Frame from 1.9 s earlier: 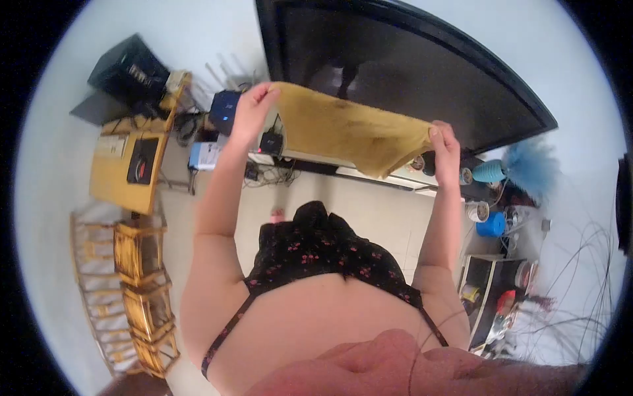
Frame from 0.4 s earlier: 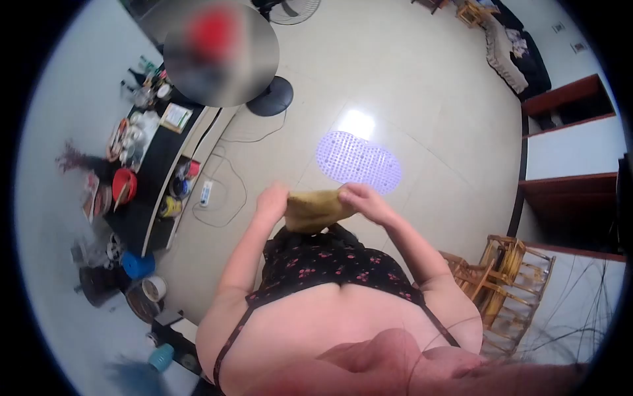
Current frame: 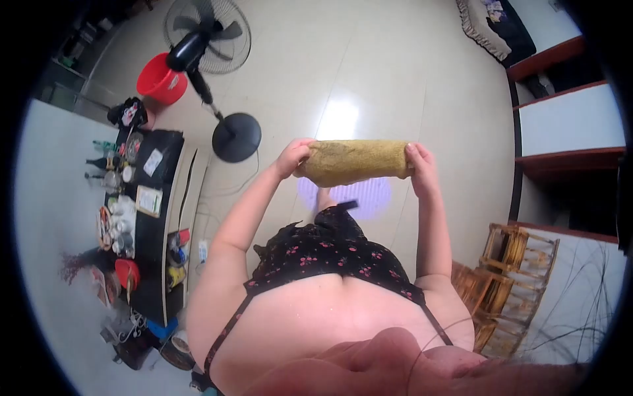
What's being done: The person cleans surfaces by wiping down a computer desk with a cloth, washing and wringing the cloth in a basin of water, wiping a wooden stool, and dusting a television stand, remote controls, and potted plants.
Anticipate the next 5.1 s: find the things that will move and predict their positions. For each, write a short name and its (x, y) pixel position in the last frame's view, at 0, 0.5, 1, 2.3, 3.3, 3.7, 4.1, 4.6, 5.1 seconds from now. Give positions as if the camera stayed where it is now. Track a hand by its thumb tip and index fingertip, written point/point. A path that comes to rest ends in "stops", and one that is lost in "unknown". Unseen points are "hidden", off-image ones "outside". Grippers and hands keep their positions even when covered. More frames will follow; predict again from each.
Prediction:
yellow cloth: (354, 160) (328, 11) outside (141, 46) (169, 86) (153, 63) (149, 63) (148, 54) (145, 57)
left hand: (313, 156)/(323, 154) outside outside (143, 52)/(145, 54) (170, 76)/(174, 81) (155, 69)/(154, 71) (149, 62)/(150, 67) (154, 61)/(150, 63) (150, 62)/(150, 61)
right hand: (409, 146)/(399, 149) (346, 5)/(347, 6) outside (137, 42)/(136, 46) (165, 80)/(162, 87) (152, 53)/(152, 56) (146, 72)/(149, 71) (145, 52)/(147, 60) (142, 66)/(143, 67)

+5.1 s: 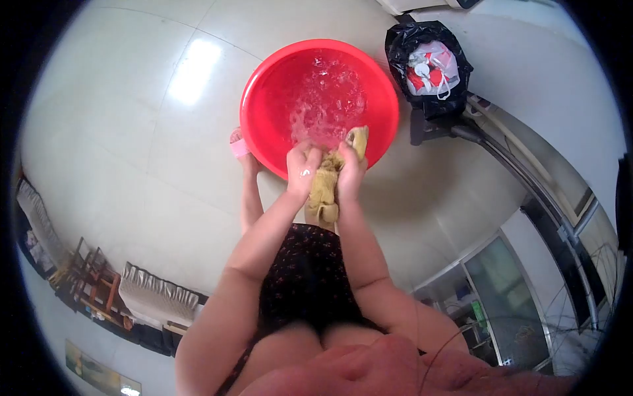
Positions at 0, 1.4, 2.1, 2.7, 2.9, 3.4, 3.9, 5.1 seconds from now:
yellow cloth: (328, 178) (308, 107) (315, 164) (313, 176) (316, 181) (352, 147) (306, 109) (326, 163)
left hand: (313, 149)/(318, 153) (265, 143)/(268, 136) (321, 161)/(320, 142) (298, 138)/(308, 139) (305, 146)/(314, 142) (331, 148)/(324, 144) (295, 147)/(290, 131) (311, 136)/(339, 134)
right hand: (344, 143)/(344, 141) (328, 108)/(349, 92) (319, 198)/(325, 191) (328, 186)/(322, 152) (299, 188)/(314, 168) (363, 131)/(361, 126) (319, 105)/(332, 91) (320, 190)/(334, 168)

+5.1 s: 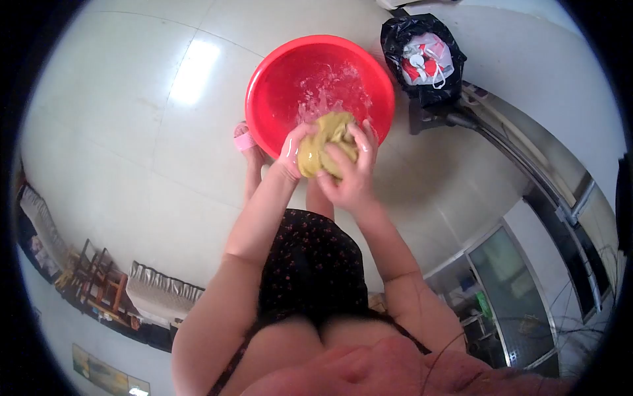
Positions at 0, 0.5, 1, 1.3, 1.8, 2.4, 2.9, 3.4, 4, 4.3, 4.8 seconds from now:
yellow cloth: (327, 144) (334, 140) (326, 140) (321, 134) (307, 158) (303, 142) (291, 195) (292, 212) (303, 242) (298, 240) (294, 292)
red plastic basin: (320, 102) (320, 102) (320, 102) (321, 104) (303, 133) (286, 164) stops
left hand: (313, 120)/(338, 120) (337, 123)/(340, 122) (308, 135)/(290, 116) (289, 156)/(282, 143) (282, 186)/(275, 181) (294, 209)/(282, 199) (281, 187)/(296, 186) (301, 224)/(294, 202) (257, 213)/(289, 204) (290, 217)/(294, 208) (293, 291)/(290, 278)
right hand: (323, 167)/(334, 146) (334, 137)/(347, 131) (357, 124)/(355, 124) (332, 155)/(339, 140) (317, 182)/(327, 168) (297, 157)/(295, 151) (302, 218)/(298, 204) (302, 224)/(316, 197) (317, 241)/(296, 232) (291, 243)/(287, 219) (304, 304)/(304, 285)

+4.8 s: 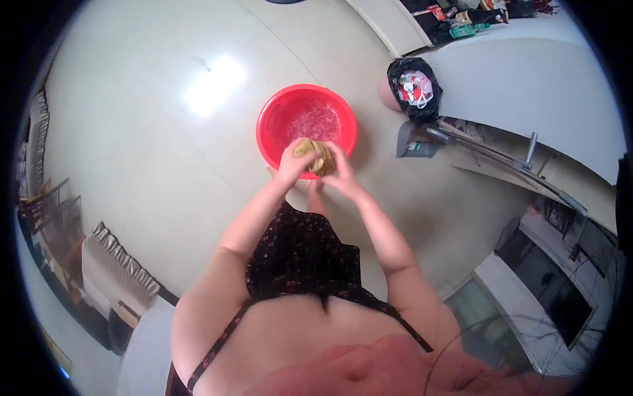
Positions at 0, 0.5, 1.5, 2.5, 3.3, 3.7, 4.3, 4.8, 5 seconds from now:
yellow cloth: (315, 155) (342, 208) (322, 213) hidden (333, 150) (332, 151) (75, 203) (35, 200) (37, 185)
left hand: (316, 152)/(315, 145) (325, 230)/(326, 214) (349, 156)/(347, 167) (355, 158)/(349, 157) (345, 126)/(335, 123) (289, 139)/(293, 138) (48, 213)/(57, 190) unknown
right hand: (320, 172)/(329, 144) (380, 181)/(359, 164) (321, 261)/(293, 264) (298, 219)/(300, 206) (310, 199)/(299, 195) (380, 125)/(344, 132) (77, 173)/(81, 155) unknown

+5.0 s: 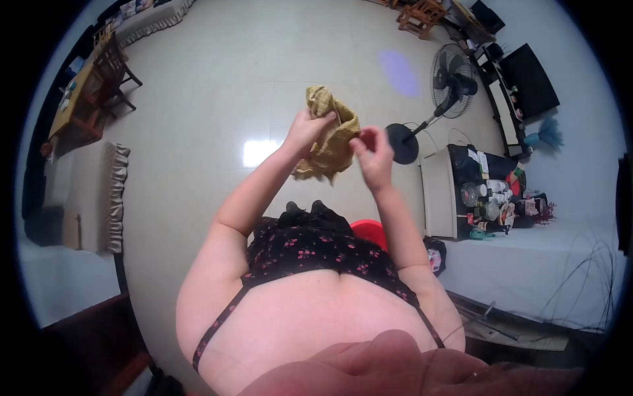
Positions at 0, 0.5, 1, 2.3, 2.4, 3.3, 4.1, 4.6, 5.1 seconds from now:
yellow cloth: (329, 136) (386, 129) (439, 144) (398, 154) (401, 150) (454, 287) (453, 291) (479, 297) (484, 294)
left hand: (334, 113)/(336, 114) (383, 84)/(385, 88) (377, 120)/(372, 113) (408, 125)/(418, 157) (411, 114)/(413, 157) (443, 282)/(460, 280) (482, 281)/(480, 286) (467, 308)/(479, 302) (482, 286)/(492, 285)
right hand: (349, 143)/(362, 132) (402, 159)/(409, 147) (514, 152)/(516, 149) (441, 154)/(464, 134) (446, 167)/(474, 158) (442, 296)/(444, 295) (468, 311)/(483, 305) (492, 320)/(499, 318) (465, 302)/(470, 299)

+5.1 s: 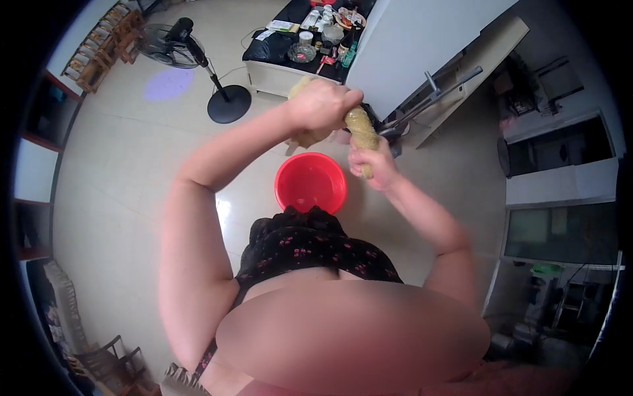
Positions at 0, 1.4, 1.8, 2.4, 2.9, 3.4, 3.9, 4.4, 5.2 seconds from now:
yellow cloth: (356, 122) (336, 185) (345, 171) (343, 177) (307, 172) (380, 167) (385, 181) (368, 193) (347, 171)
left hand: (346, 118)/(351, 103) (373, 169)/(375, 209) (339, 194)/(355, 166) (335, 159)/(339, 144) (339, 158)/(338, 149) (375, 186)/(382, 202) (351, 169)/(360, 150) (361, 166)/(359, 156) (326, 158)/(317, 144)
right hand: (348, 159)/(351, 148) (373, 166)/(371, 167) (382, 166)/(374, 160) (338, 172)/(337, 168) (343, 150)/(329, 144) (400, 138)/(423, 124) (389, 200)/(388, 183) (362, 196)/(362, 193) (347, 162)/(342, 161)

